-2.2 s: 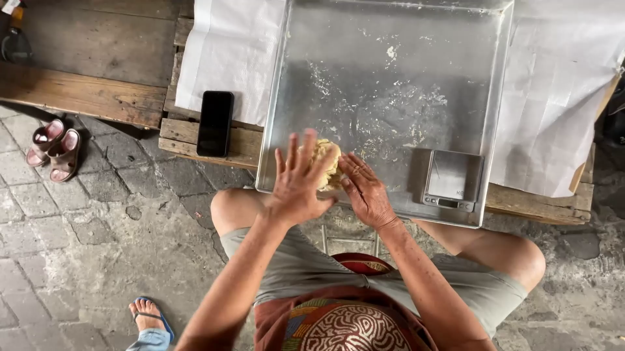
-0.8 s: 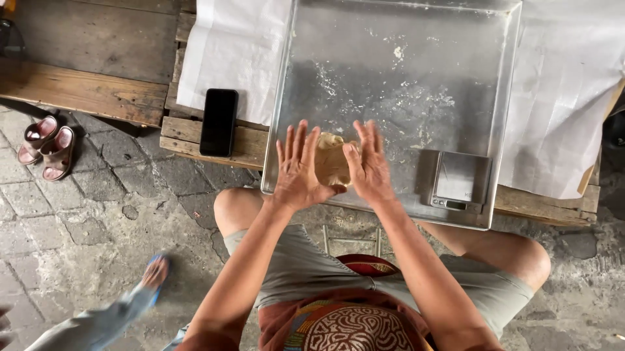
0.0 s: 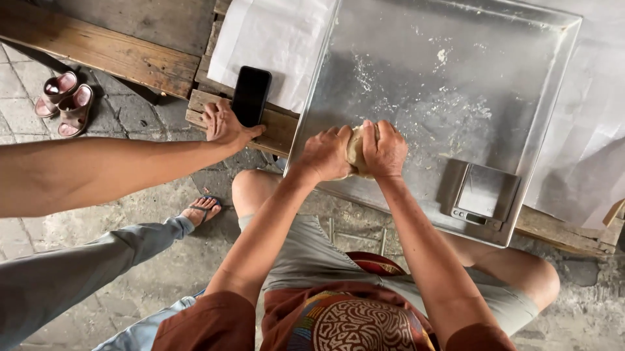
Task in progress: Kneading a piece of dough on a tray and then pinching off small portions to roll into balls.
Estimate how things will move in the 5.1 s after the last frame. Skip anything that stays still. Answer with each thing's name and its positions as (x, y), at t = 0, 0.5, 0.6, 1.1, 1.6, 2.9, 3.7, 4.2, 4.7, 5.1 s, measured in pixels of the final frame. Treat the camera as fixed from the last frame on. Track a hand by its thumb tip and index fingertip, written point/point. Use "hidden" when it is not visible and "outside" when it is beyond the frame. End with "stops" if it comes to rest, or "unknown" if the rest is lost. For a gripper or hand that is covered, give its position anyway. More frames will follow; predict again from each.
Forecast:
large lump of pale dough: (357, 153) (353, 153) (351, 152) (346, 162) (332, 155) (361, 148) (368, 150) (347, 163) stops
left hand: (355, 169)/(349, 142) (351, 173)/(347, 139) (353, 172)/(347, 134) (356, 191)/(344, 129) (343, 198)/(322, 144) (366, 159)/(365, 138) (364, 161)/(350, 107) (356, 174)/(350, 146) (349, 143)/(341, 129) (344, 159)/(342, 120)
right hand: (366, 123)/(374, 137) (353, 157)/(358, 137) (353, 155)/(350, 137) (348, 148)/(349, 130) (325, 147)/(331, 144) (408, 147)/(404, 125) (393, 145)/(391, 128) (369, 137)/(350, 138) (361, 117)/(361, 134) (361, 131)/(353, 121)

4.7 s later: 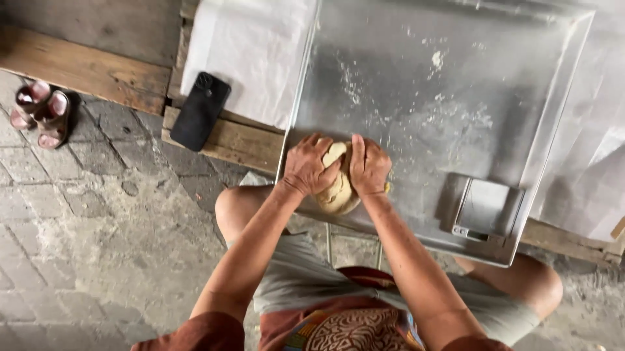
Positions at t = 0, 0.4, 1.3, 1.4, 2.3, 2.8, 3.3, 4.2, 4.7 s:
large lump of pale dough: (336, 180) (337, 185) (329, 183) (327, 183) (334, 182) (343, 167) (342, 165) (362, 179) (363, 172)
left hand: (342, 161)/(333, 145) (338, 182)/(333, 144) (232, 189)/(237, 190) (202, 203)/(205, 204) (317, 207)/(310, 170) (323, 180)/(334, 151) (342, 173)/(338, 141) (358, 216)/(352, 151) (356, 200)/(351, 159)
right hand: (355, 135)/(355, 150) (354, 158)/(345, 143) (354, 177)/(352, 149) (333, 188)/(346, 150) (341, 188)/(362, 136) (344, 183)/(347, 150) (359, 170)/(357, 152) (361, 174)/(378, 165) (372, 141)/(379, 160)

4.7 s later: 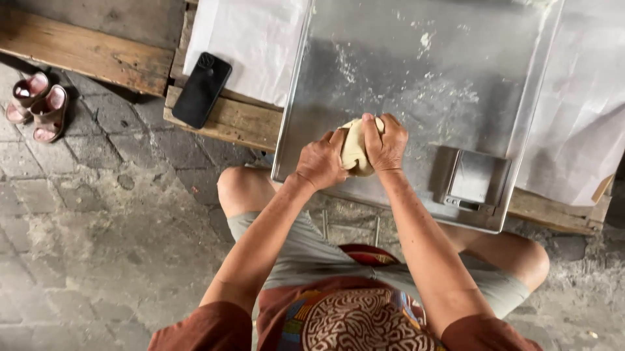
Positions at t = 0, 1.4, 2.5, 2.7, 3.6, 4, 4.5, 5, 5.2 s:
large lump of pale dough: (358, 147) (347, 145) (351, 147) (367, 142) (348, 158) (330, 152) (352, 164) (347, 142) (356, 155)
left hand: (352, 176)/(347, 135) (349, 129)/(349, 124) (342, 127)/(334, 117) (374, 141)/(365, 118) (331, 109)/(360, 130) (295, 126)/(309, 128) (343, 115)/(344, 128) (365, 167)/(323, 107) (366, 179)/(347, 119)
right hand: (367, 115)/(374, 134) (361, 130)/(354, 123) (391, 139)/(376, 136) (385, 132)/(386, 111) (379, 123)/(348, 122) (357, 145)/(349, 136) (389, 123)/(357, 124) (379, 130)/(359, 119) (389, 132)/(365, 113)

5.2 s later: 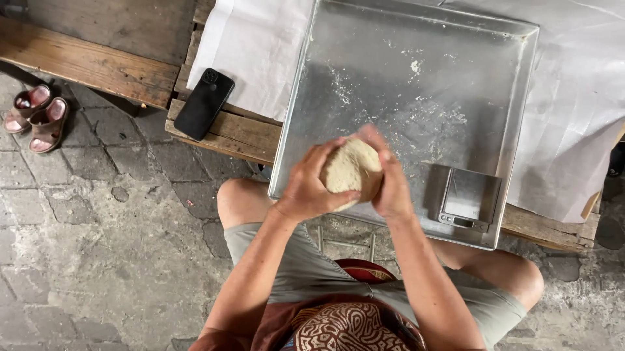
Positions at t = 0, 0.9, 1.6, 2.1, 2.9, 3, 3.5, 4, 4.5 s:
large lump of pale dough: (351, 171) (329, 160) (325, 161) (325, 161) (326, 163) (326, 162) (313, 163) (309, 167) (309, 167)
small pinch of dough: hidden hidden hidden hidden hidden hidden hidden (374, 220) (411, 215)
left hand: (359, 194)/(342, 137) (318, 195)/(315, 136) (304, 198)/(290, 148) (300, 187)/(296, 153) (313, 166)/(313, 165) (313, 162)/(312, 161) (307, 156)/(310, 155) (372, 226)/(380, 211) (359, 226)/(359, 206)
right hand: (382, 150)/(359, 132) (315, 201)/(341, 137) (332, 200)/(364, 145) (344, 201)/(365, 163) (347, 220)/(349, 214) (347, 219)/(348, 213) (346, 219)/(349, 213) (375, 227)/(370, 212) (462, 207)/(473, 199)

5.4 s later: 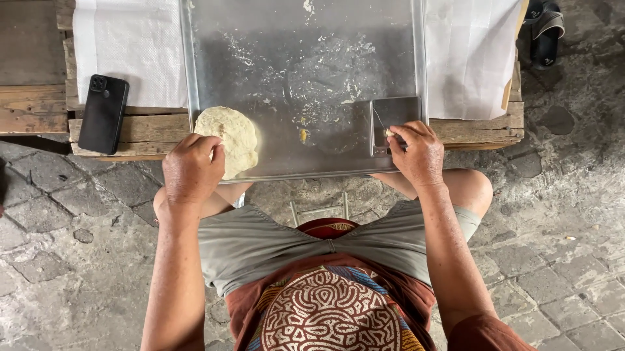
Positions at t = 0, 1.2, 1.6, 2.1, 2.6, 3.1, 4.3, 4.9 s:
small pinch of dough: (390, 133) (387, 133) (340, 170) (338, 177) (337, 184) (336, 193) (349, 227) (352, 227)
left hand: (218, 145)/(219, 146) (310, 175)/(316, 161) (339, 177)/(340, 164) (338, 195)/(348, 180) (345, 193)/(347, 176) (328, 197)/(333, 190) (353, 243)/(359, 232) (348, 240)/(346, 229)
right hand: (392, 140)/(392, 131) (386, 140)/(390, 129) (339, 168)/(336, 188) (348, 184)/(332, 190) (352, 178)/(351, 196) (331, 196)/(325, 195) (361, 214)/(352, 210) (355, 220)/(351, 216)

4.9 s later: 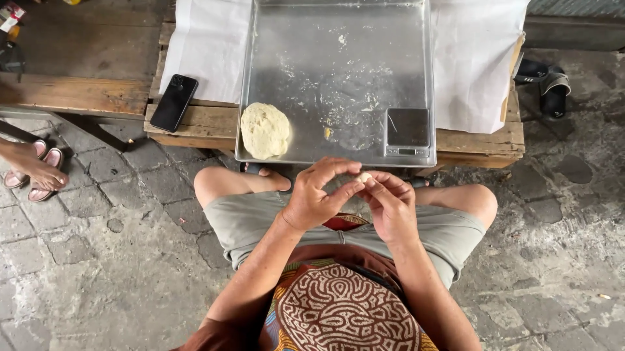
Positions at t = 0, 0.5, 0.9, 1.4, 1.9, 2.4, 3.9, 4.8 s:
left hand: (360, 182)/(359, 169) (353, 179)/(363, 175) (359, 186)/(360, 166) (355, 182)/(362, 177) (362, 186)/(364, 175) (356, 182)/(363, 174) (356, 184)/(362, 176) (362, 177)/(369, 108)
right hand: (368, 178)/(364, 176) (363, 181)/(361, 179) (369, 178)/(364, 175) (360, 183)/(361, 175) (368, 181)/(362, 179) (365, 180)/(360, 178) (356, 181)/(355, 186) (415, 189)/(416, 146)

